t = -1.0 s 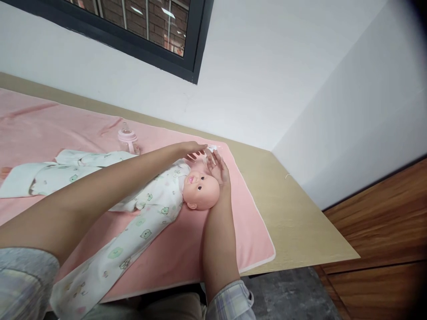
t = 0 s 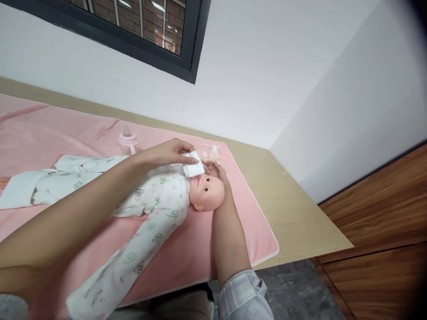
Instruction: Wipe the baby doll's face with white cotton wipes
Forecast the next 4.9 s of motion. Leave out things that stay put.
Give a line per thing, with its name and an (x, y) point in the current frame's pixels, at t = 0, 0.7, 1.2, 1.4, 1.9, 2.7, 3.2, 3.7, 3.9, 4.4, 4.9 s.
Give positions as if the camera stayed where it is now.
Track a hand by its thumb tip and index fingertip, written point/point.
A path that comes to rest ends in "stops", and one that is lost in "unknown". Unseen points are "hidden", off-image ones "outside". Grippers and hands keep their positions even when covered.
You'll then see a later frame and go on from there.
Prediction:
white cotton wipe: (193, 164) (191, 185) (190, 182) (191, 179) (194, 177) (199, 178) (199, 177) (194, 180) (195, 182) (194, 181) (196, 176)
left hand: (199, 165)/(189, 164) (192, 183)/(191, 185) (189, 181)/(190, 182) (189, 179)/(192, 180) (192, 176)/(193, 179) (194, 177)/(200, 181) (194, 175)/(199, 178) (190, 179)/(193, 182) (191, 183)/(193, 184) (190, 180)/(192, 181) (192, 175)/(192, 179)

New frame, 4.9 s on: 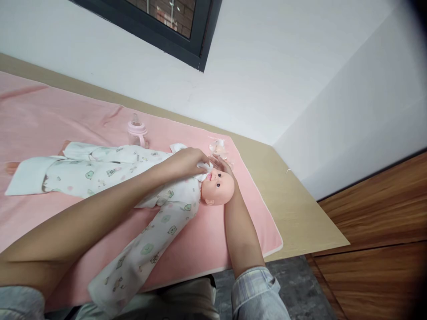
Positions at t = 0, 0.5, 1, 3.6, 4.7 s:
white cotton wipe: (204, 170) (207, 168) (209, 174) (221, 152) (221, 152)
left hand: (204, 169)/(203, 173) (206, 165)/(209, 167) (208, 172)/(211, 175) (149, 120)/(134, 98) (144, 130)/(140, 116)
right hand: (218, 156)/(215, 155) (218, 157)/(214, 154) (219, 157)/(214, 155) (239, 157)/(238, 152) unknown

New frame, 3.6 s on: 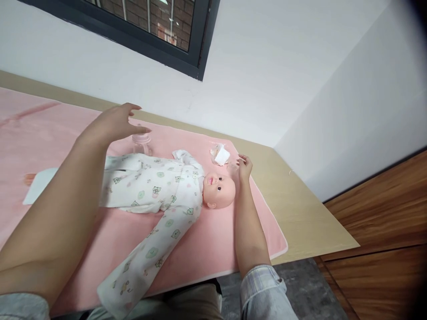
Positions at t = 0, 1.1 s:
left hand: (153, 130)/(139, 110) (148, 139)/(145, 126)

